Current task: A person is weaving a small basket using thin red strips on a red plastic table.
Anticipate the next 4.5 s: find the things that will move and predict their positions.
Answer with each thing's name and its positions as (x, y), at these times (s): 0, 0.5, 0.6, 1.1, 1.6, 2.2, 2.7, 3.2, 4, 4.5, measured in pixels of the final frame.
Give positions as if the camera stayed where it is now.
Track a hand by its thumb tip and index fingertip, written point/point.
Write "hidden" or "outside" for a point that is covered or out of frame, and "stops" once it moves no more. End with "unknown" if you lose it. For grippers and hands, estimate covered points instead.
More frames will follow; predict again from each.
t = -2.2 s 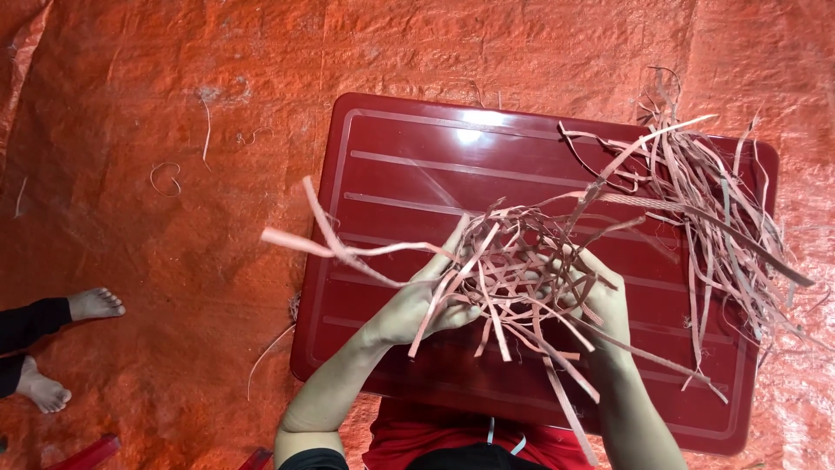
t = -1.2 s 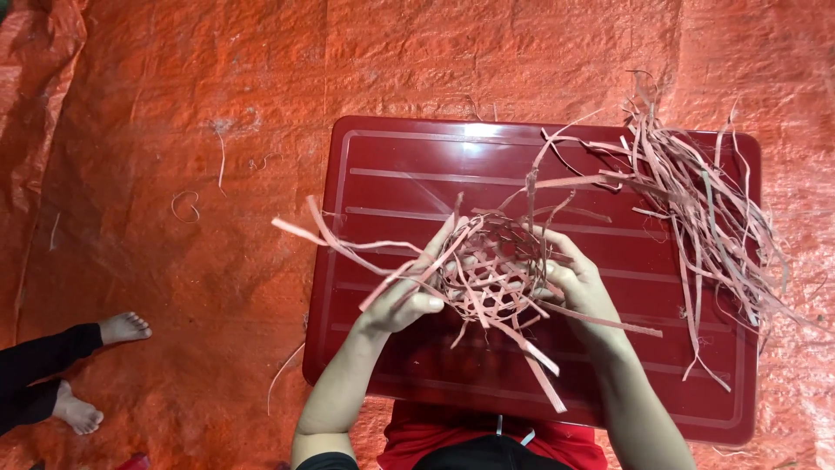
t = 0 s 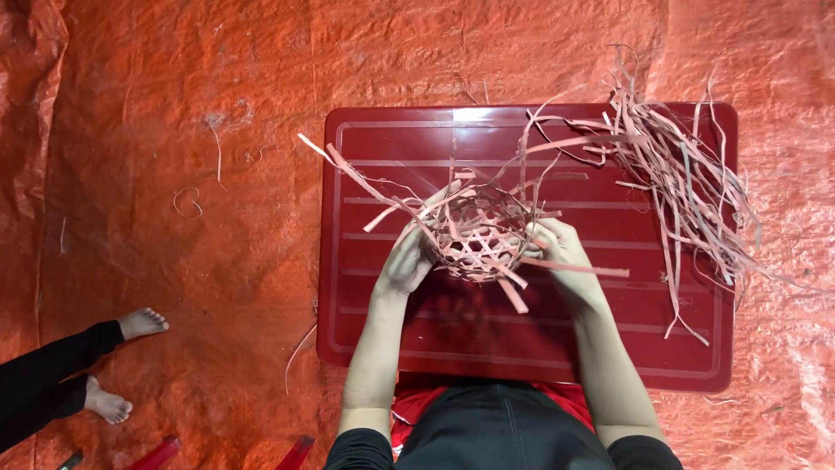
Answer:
small woven red strip basket: (480, 236) (481, 231) (485, 231) (495, 233) (496, 224) (486, 229) (473, 222) (483, 219) (486, 222) (480, 214)
left hand: (434, 216)/(452, 185) (433, 209)/(460, 183) (434, 210)/(461, 176) (435, 224)/(455, 196) (488, 276)/(435, 200) (491, 272)/(470, 219) (484, 246)/(464, 207) (481, 249)/(480, 206) (483, 260)/(467, 208) (482, 253)/(477, 215)
right hand: (529, 219)/(524, 232) (528, 215)/(518, 207) (529, 216)/(517, 205) (524, 228)/(529, 209) (526, 210)/(517, 211) (515, 214)/(512, 241) (476, 261)/(483, 216) (485, 255)/(496, 211) (495, 254)/(520, 217) (493, 245)/(505, 211)

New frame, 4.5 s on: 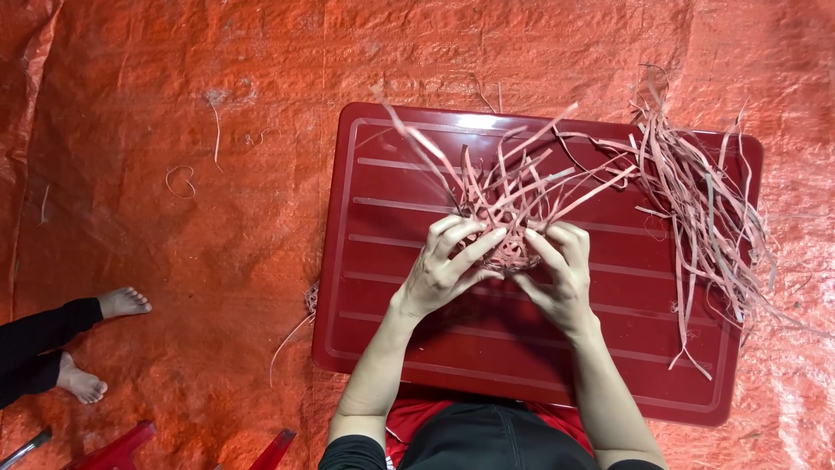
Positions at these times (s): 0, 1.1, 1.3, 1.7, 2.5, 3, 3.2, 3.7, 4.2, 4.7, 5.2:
small woven red strip basket: (502, 232) (502, 230) (500, 227) (502, 224) (499, 225) (496, 224) (495, 224) (491, 225) (485, 226) (492, 228) (496, 228)
left hand: (500, 273)/(501, 235) (493, 269)/(474, 220) (493, 266)/(474, 221) (500, 262)/(492, 227) (503, 259)/(499, 228) (506, 260)/(503, 229) (506, 260)/(504, 229) (506, 260)/(508, 235) (501, 260)/(502, 232) (503, 261)/(495, 232) (506, 263)/(504, 241)
right hand: (511, 265)/(530, 233) (511, 269)/(551, 227) (513, 264)/(559, 220) (525, 267)/(557, 246) (517, 260)/(517, 255) (516, 255)/(519, 254) (515, 253)/(520, 256) (512, 254)/(517, 259) (513, 252)/(517, 253) (533, 250)/(537, 242) (526, 255)/(526, 251)

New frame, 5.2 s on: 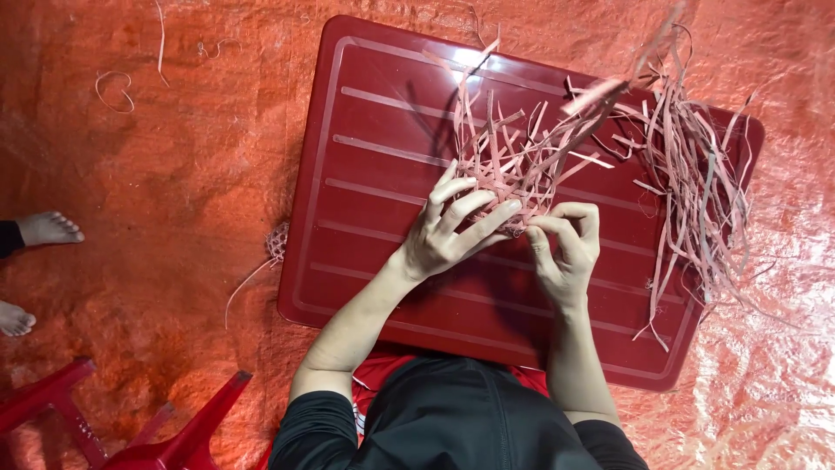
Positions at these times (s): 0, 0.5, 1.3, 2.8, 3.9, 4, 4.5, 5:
left hand: (512, 230)/(516, 206) (513, 233)/(523, 209) (508, 228)/(503, 189) (513, 255)/(514, 212) (506, 242)/(504, 200) (505, 243)/(508, 200) (499, 247)/(510, 209) (504, 241)/(505, 200)
right hand: (532, 222)/(531, 218) (528, 227)/(532, 226) (549, 216)/(566, 190) (504, 243)/(535, 219) (501, 235)/(527, 212) (500, 236)/(535, 206) (501, 233)/(518, 210) (502, 235)/(521, 210)

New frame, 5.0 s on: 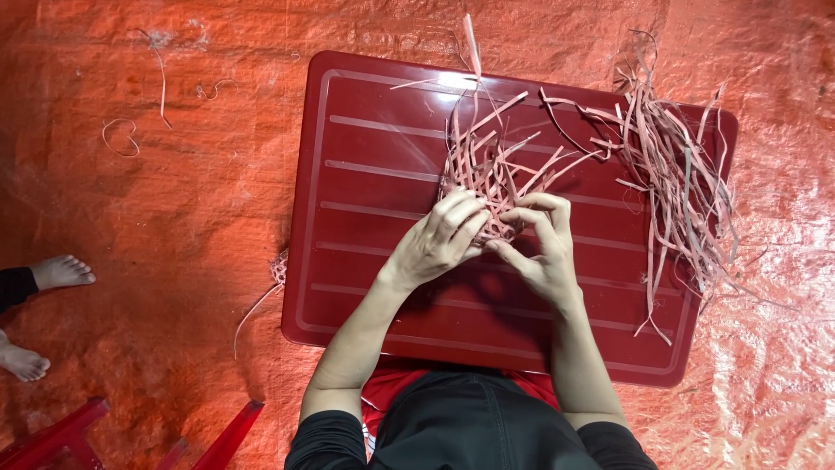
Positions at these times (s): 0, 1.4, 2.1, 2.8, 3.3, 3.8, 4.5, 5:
small woven red strip basket: (484, 204) (489, 211) (492, 207) (489, 208) (491, 205) (504, 215) (505, 207) (494, 207)
left hand: (491, 247)/(488, 208) (480, 224)/(492, 215) (494, 252)/(492, 209) (483, 260)/(493, 215) (494, 251)/(484, 209) (492, 258)/(463, 207) (485, 238)/(490, 219) (477, 235)/(482, 230)
right hand: (490, 242)/(505, 216) (505, 233)/(507, 227) (497, 243)/(510, 220) (488, 246)/(508, 225) (491, 253)/(540, 207) (494, 255)/(567, 204) (498, 241)/(537, 216) (493, 241)/(527, 220)

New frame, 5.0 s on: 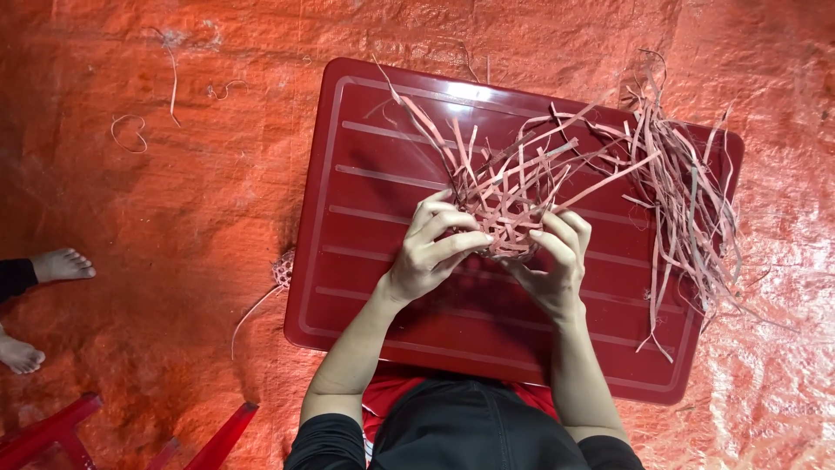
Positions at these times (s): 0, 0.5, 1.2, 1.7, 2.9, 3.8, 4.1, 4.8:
small woven red strip basket: (501, 217) (505, 221) (505, 215) (505, 216) (510, 215) (485, 217) (483, 216) (493, 220)
left hand: (484, 244)/(490, 239) (511, 283)/(509, 217) (500, 253)/(506, 229) (500, 251)/(505, 235) (489, 253)/(471, 205) (496, 264)/(494, 209) (494, 263)/(493, 212) (453, 263)/(452, 192)
right hand: (498, 250)/(534, 231) (516, 247)/(548, 225) (493, 247)/(517, 219) (495, 246)/(520, 221) (508, 254)/(577, 213) (503, 247)/(538, 214) (505, 241)/(534, 215) (513, 265)/(573, 218)

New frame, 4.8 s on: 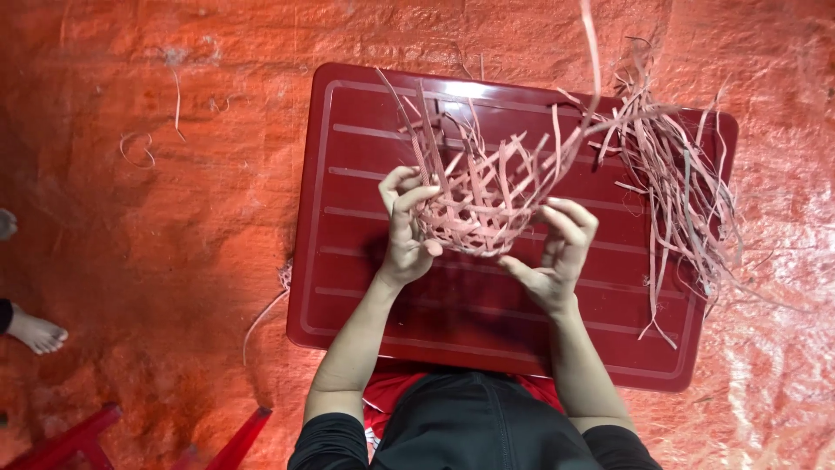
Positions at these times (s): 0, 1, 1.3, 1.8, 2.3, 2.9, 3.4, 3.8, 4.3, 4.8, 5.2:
small woven red strip basket: (476, 211) (482, 208) (491, 208) (502, 210) (499, 207) (497, 196) (494, 214) (490, 210) (485, 216) stops
left hand: (438, 255)/(435, 186) (491, 254)/(488, 223) (482, 247)/(484, 225) (495, 245)/(510, 241) (494, 250)/(512, 240) (483, 244)/(486, 223) (465, 249)/(459, 202) (493, 257)/(472, 209) (484, 249)/(473, 208) stops
right hand: (500, 254)/(556, 205) (491, 241)/(529, 213) (495, 260)/(532, 205) (517, 232)/(520, 229) (511, 230)/(516, 230) (515, 234)/(551, 196) (498, 248)/(552, 196) (491, 240)/(534, 204) (494, 242)/(527, 207) (496, 243)/(523, 209) (496, 243)/(521, 213)

